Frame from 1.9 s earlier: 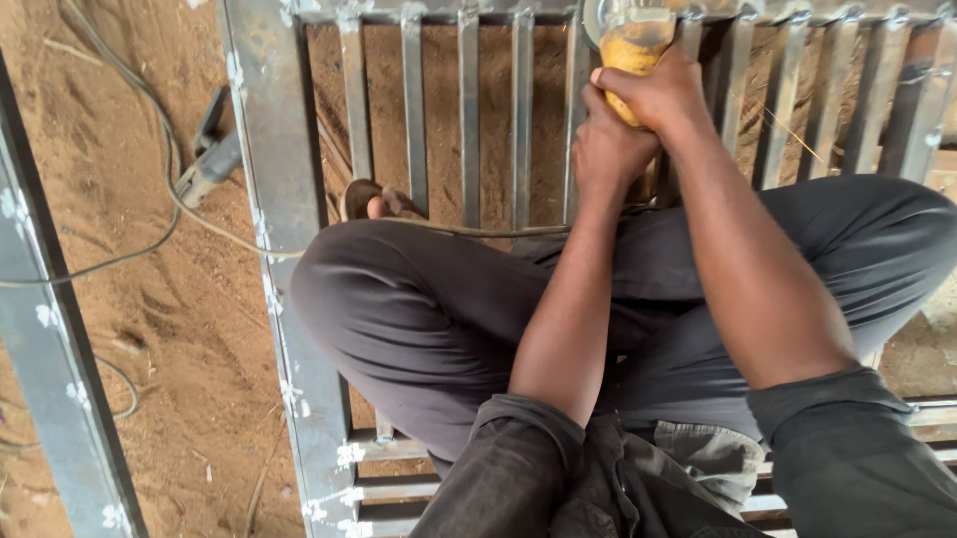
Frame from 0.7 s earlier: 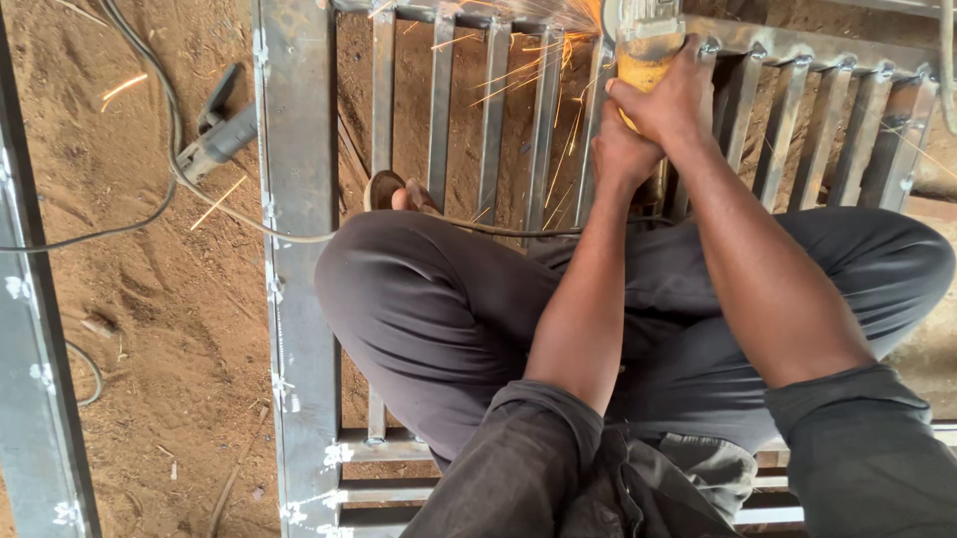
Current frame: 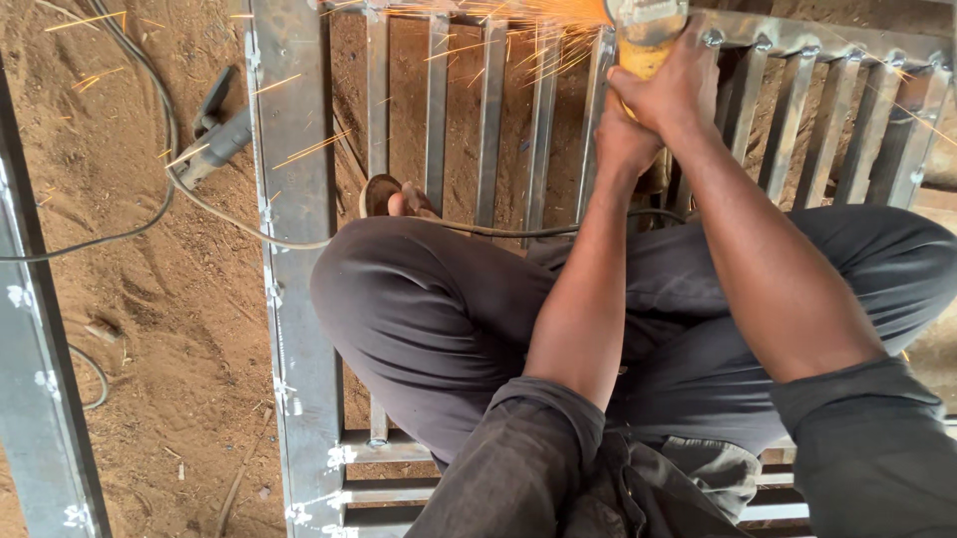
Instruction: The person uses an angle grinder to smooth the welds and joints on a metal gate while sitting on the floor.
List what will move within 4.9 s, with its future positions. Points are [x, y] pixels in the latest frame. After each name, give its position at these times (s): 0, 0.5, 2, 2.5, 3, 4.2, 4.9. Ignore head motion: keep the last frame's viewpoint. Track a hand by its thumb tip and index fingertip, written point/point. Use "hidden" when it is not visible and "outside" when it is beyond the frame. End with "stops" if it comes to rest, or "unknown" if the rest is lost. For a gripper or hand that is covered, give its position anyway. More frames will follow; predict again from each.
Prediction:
left hand: [683, 113]/[635, 81] [682, 117]/[631, 84] [686, 122]/[636, 78] [689, 129]/[641, 90] [681, 134]/[628, 87] [676, 119]/[628, 79] [683, 116]/[627, 71]
right hand: [619, 73]/[708, 11] [615, 74]/[692, 22] [620, 76]/[711, 23] [619, 79]/[709, 30] [616, 77]/[707, 20] [618, 71]/[693, 20] [618, 71]/[700, 14]

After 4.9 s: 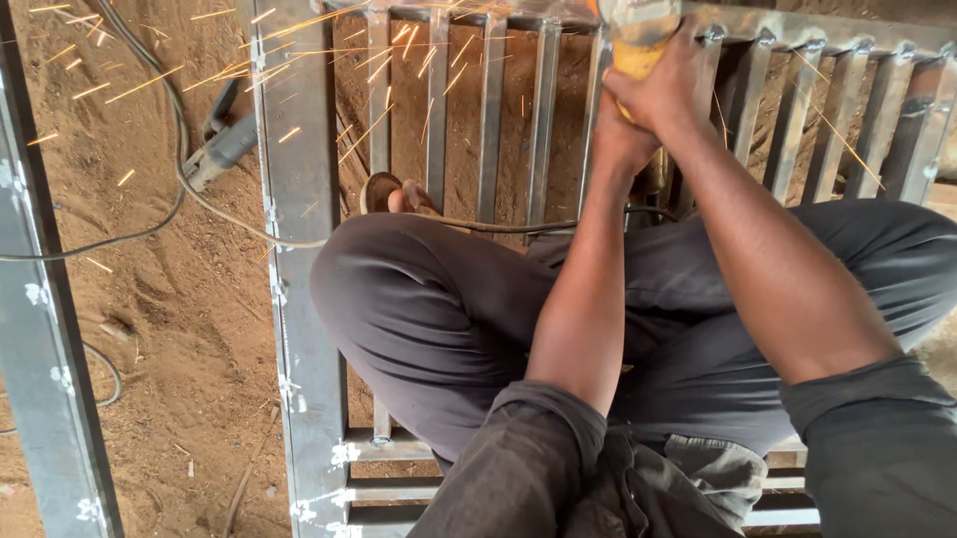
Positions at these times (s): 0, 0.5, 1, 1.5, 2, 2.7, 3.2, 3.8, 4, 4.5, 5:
yellow angle grinder: [640, 46] [645, 51] [642, 52] [642, 49] [671, 59] [689, 75] [681, 77] [696, 81] [709, 66] stops
left hand: [681, 119]/[624, 75] [682, 126]/[632, 92] [678, 123]/[636, 88] [681, 121]/[628, 77] [690, 142]/[642, 95] [701, 161]/[654, 115] [692, 165]/[647, 113] [718, 155]/[655, 115] [744, 141]/[668, 95] [732, 145]/[681, 110] [715, 150]/[670, 110]
right hand: [615, 75]/[696, 16] [617, 82]/[698, 22] [612, 79]/[683, 26] [613, 72]/[691, 12] [638, 80]/[714, 46] [650, 100]/[718, 73] [638, 106]/[709, 81] [665, 97]/[681, 80] [681, 86]/[695, 81] [673, 86]/[722, 46] [671, 92]/[759, 52]

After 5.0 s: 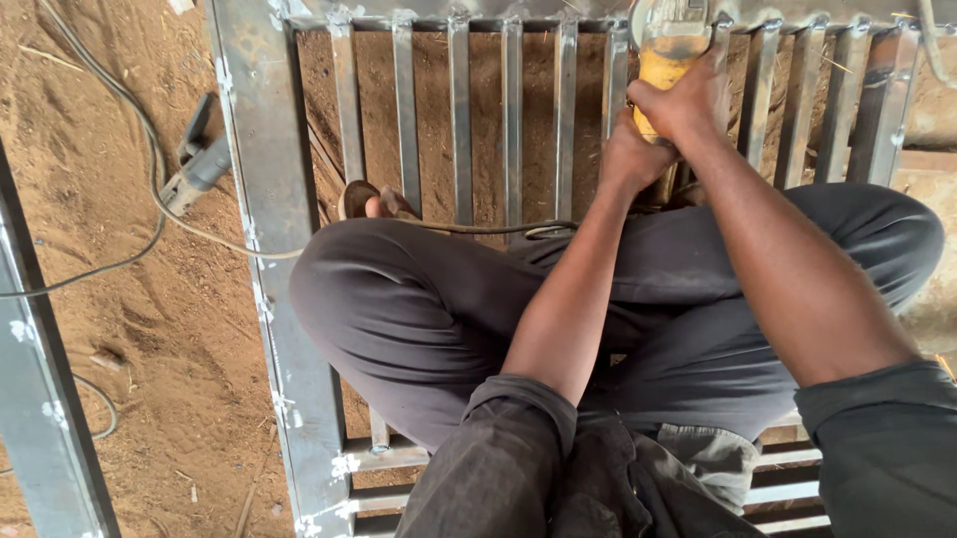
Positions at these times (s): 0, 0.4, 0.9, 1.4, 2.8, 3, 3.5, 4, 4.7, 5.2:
yellow angle grinder: [667, 58] [656, 60] [646, 57] [669, 44] [666, 35] [669, 38] [686, 42] [684, 63] [671, 68] [660, 60]
left hand: [684, 147]/[638, 110] [688, 142]/[636, 102] [695, 142]/[664, 112] [714, 131]/[648, 119] [723, 118]/[633, 90] [721, 117]/[641, 89] [723, 142]/[653, 106] [713, 155]/[657, 128] [700, 154]/[644, 128] [691, 147]/[640, 125]
right hand: [637, 92]/[722, 46] [627, 92]/[714, 34] [623, 91]/[704, 30] [643, 80]/[708, 32] [642, 68]/[680, 59] [648, 62]/[698, 39] [659, 70]/[755, 4] [658, 86]/[751, 28] [646, 90]/[731, 29] [635, 82]/[711, 18]

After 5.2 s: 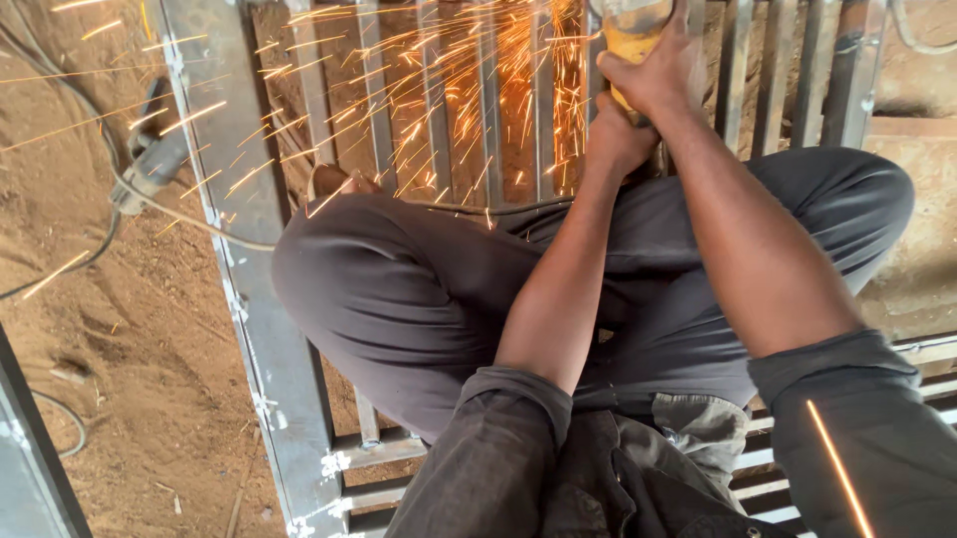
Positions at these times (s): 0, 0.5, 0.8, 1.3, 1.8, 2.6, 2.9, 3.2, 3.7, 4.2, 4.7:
yellow angle grinder: [634, 36] [678, 50] [672, 49] [678, 53] [675, 42] [672, 44] [669, 45] [672, 47] [664, 51] [668, 42] [664, 32]
left hand: [664, 124]/[614, 103] [684, 142]/[642, 108] [679, 141]/[640, 107] [678, 145]/[644, 116] [678, 128]/[638, 105] [666, 126]/[623, 83] [665, 128]/[621, 85] [665, 131]/[622, 84] [671, 129]/[622, 87] [666, 135]/[620, 82] [670, 119]/[622, 77]
right hand: [610, 58]/outside [643, 61]/[728, 36] [637, 67]/[706, 44] [646, 66]/[719, 46] [645, 53]/[719, 30] [653, 64]/[721, 27] [646, 64]/[714, 28] [647, 62]/[717, 31] [642, 58]/[708, 24] [640, 55]/[723, 30] [639, 57]/[722, 18]

